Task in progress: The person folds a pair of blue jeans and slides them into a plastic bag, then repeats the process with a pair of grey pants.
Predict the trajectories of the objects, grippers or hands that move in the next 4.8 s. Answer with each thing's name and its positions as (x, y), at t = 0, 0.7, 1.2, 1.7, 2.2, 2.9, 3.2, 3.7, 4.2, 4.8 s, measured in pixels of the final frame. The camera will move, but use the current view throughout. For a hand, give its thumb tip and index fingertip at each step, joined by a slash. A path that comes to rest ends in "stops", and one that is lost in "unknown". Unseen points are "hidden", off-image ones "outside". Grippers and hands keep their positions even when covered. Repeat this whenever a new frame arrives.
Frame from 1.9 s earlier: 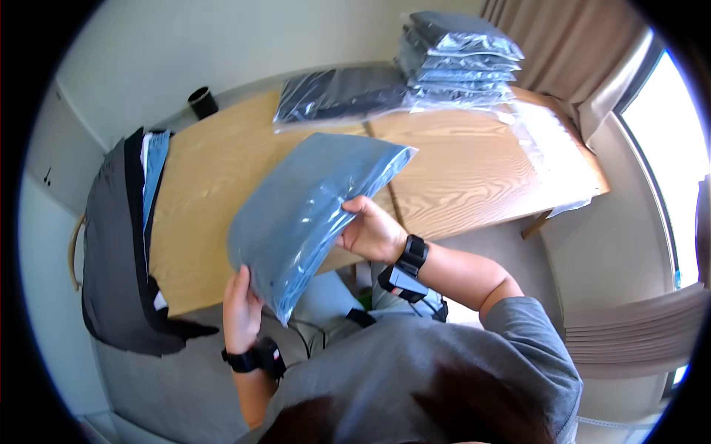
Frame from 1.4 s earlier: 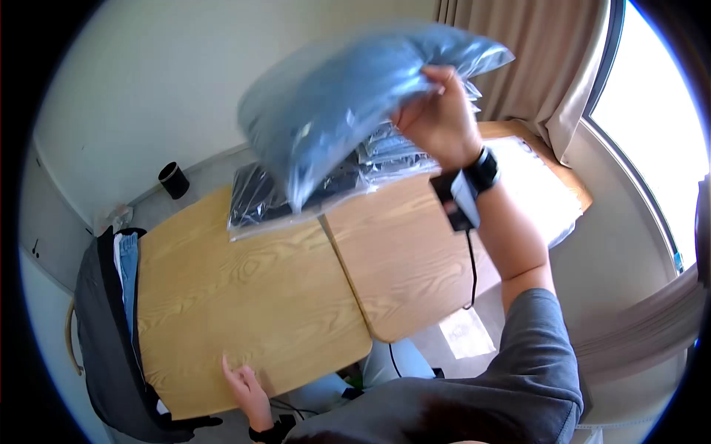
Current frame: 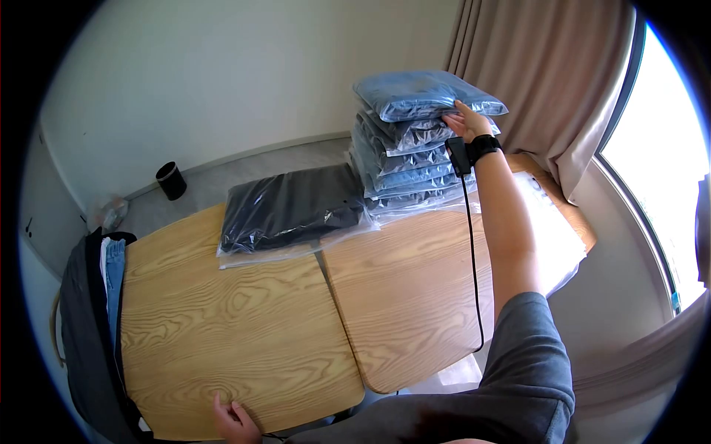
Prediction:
grey drawstring pants: (84, 344) (84, 344) (84, 344) (98, 368) (128, 380) (153, 385) (156, 365) (164, 372) (192, 385) (188, 380)
left hand: (232, 402)/(215, 391) (231, 407)/(213, 393) (139, 415)/(121, 403) (112, 409)/(111, 411) (169, 438)/outside unknown
right hand: (455, 98)/(453, 104) (376, 276)/(374, 288) (364, 346)/(362, 355) (354, 353)/(354, 363) (282, 426)/(280, 424) outside (224, 437)/(218, 431) (226, 433)/(212, 422) (235, 443)/(211, 428) outside/(211, 429)

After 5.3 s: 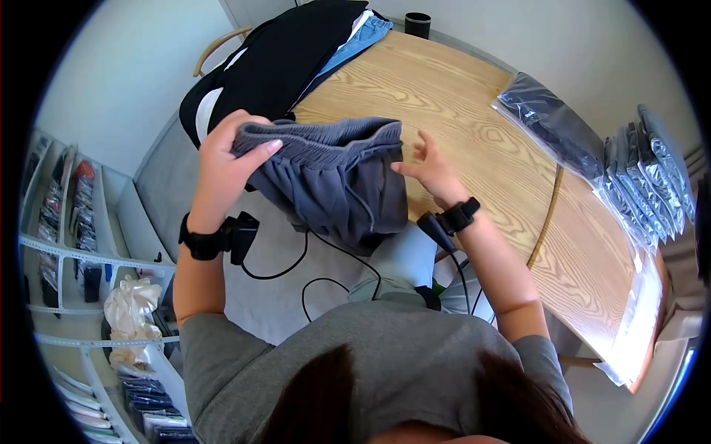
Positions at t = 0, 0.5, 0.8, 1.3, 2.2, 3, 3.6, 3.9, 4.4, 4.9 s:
grey drawstring pants: (328, 178) (254, 219) (249, 238) (259, 199) (277, 210) (268, 202) (207, 172) (186, 170) (291, 265) (540, 204)
left hand: (272, 141)/(265, 131) (156, 189)/(155, 179) (165, 228)/(170, 218) (198, 171)/(198, 164) (252, 187)/(264, 160) (239, 172)/(223, 145) (100, 126)/(106, 92) unknown
right hand: (396, 162)/(417, 132) (344, 180)/(328, 154) (328, 181)/(320, 170) (304, 115)/(297, 124) (284, 186)/(278, 164) (314, 209)/(321, 156) (330, 236)/(331, 213) (346, 234)/(345, 215) (451, 274)/(448, 263) (650, 267)/(654, 264)

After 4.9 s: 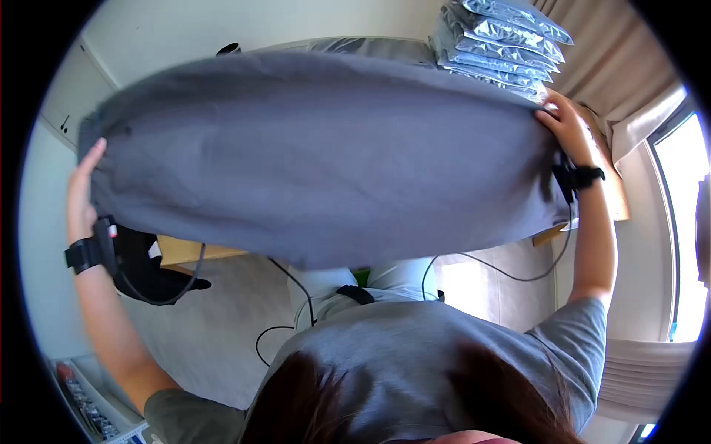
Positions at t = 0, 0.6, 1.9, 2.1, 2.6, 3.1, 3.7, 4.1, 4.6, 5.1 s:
grey drawstring pants: (328, 161) (358, 193) (410, 173) (433, 167) (411, 175) (393, 175) (375, 182) (375, 181) (360, 181) (361, 190)
left hand: (99, 139)/(114, 149) (157, 209)/(158, 218) (330, 250)/(338, 207) (311, 231)/(325, 206) (314, 238)/(324, 212) (321, 241)/(323, 211) (232, 120)/(230, 112) (224, 122)/(213, 133) (195, 137)/(196, 137) (186, 129)/(181, 122)
right hand: (538, 112)/(542, 106) (522, 153)/(525, 162) (560, 127)/(563, 127) (590, 113)/(584, 114) (548, 165)/(545, 169) (557, 165)/(555, 167) (555, 175)/(548, 181) stops

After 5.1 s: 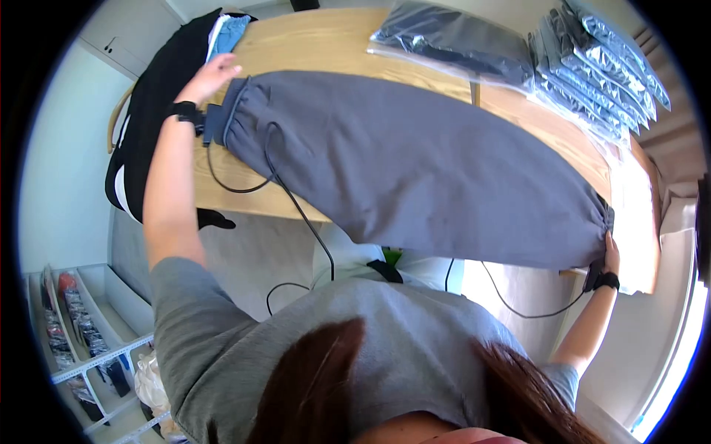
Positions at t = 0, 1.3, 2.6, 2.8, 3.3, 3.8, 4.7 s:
grey drawstring pants: (417, 166) (411, 167) (400, 183) (415, 174) (424, 175) (404, 177) (402, 154)
left hand: (238, 67)/(235, 57) (248, 139)/(237, 120) (265, 229)/(267, 202) (359, 234)/(396, 209) (316, 197)/(346, 180) (291, 200)/(298, 189) (302, 159)/(291, 166)
right hand: (608, 228)/(602, 230) (615, 223)/(611, 222) (408, 243)/(383, 213) (427, 234)/(407, 209) (488, 253)/(479, 223) (532, 251)/(521, 230) (536, 195)/(542, 203)

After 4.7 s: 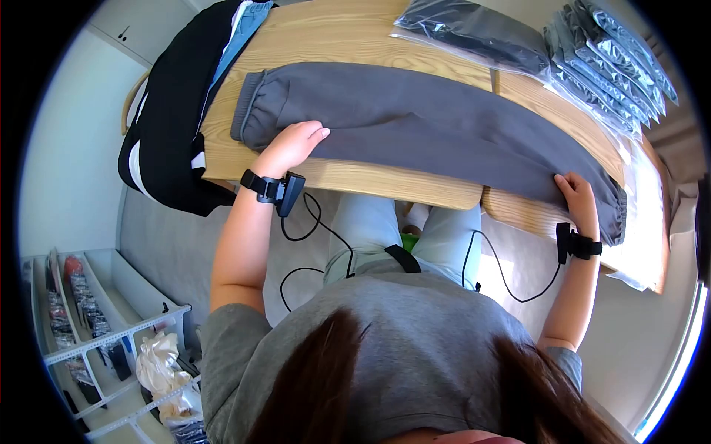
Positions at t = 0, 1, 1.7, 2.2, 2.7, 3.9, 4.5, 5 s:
grey drawstring pants: (428, 128) (456, 131) (489, 143) (467, 142) (466, 135) (400, 115) (426, 123) (416, 117)
left hand: (328, 129)/(316, 136) (412, 128)/(408, 117) (422, 153)/(427, 125) unknown
right hand: (555, 175)/(561, 185) (546, 177)/(552, 186) (608, 245)/(609, 234) (617, 226)/(619, 232) (625, 216)/(619, 218) (441, 145)/(444, 115) (550, 204)/(558, 166) (536, 199)/(543, 164)

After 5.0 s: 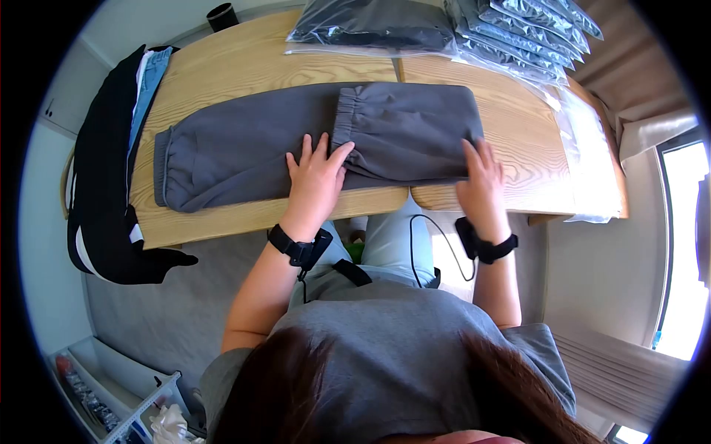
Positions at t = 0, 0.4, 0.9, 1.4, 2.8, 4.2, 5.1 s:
grey drawstring pants: (322, 133) (310, 137) (305, 137) (290, 146) (411, 131) (368, 129) (368, 129)
clear plastic bag: (589, 155) (589, 155) (589, 155) (589, 155) (589, 155) (598, 161) (531, 158)
left hand: (339, 165)/(348, 139) (335, 165)/(332, 124) (328, 166)/(321, 126) (171, 206)/(160, 198) (392, 118)/(401, 83) (341, 189)/(362, 166) (343, 189)/(358, 166)
right hand: (466, 178)/(464, 141) (357, 169)/(350, 129) (371, 164)/(346, 141) (333, 194)/(329, 149) (337, 194)/(349, 167) (567, 164)/(570, 165) (493, 120)/(492, 116)

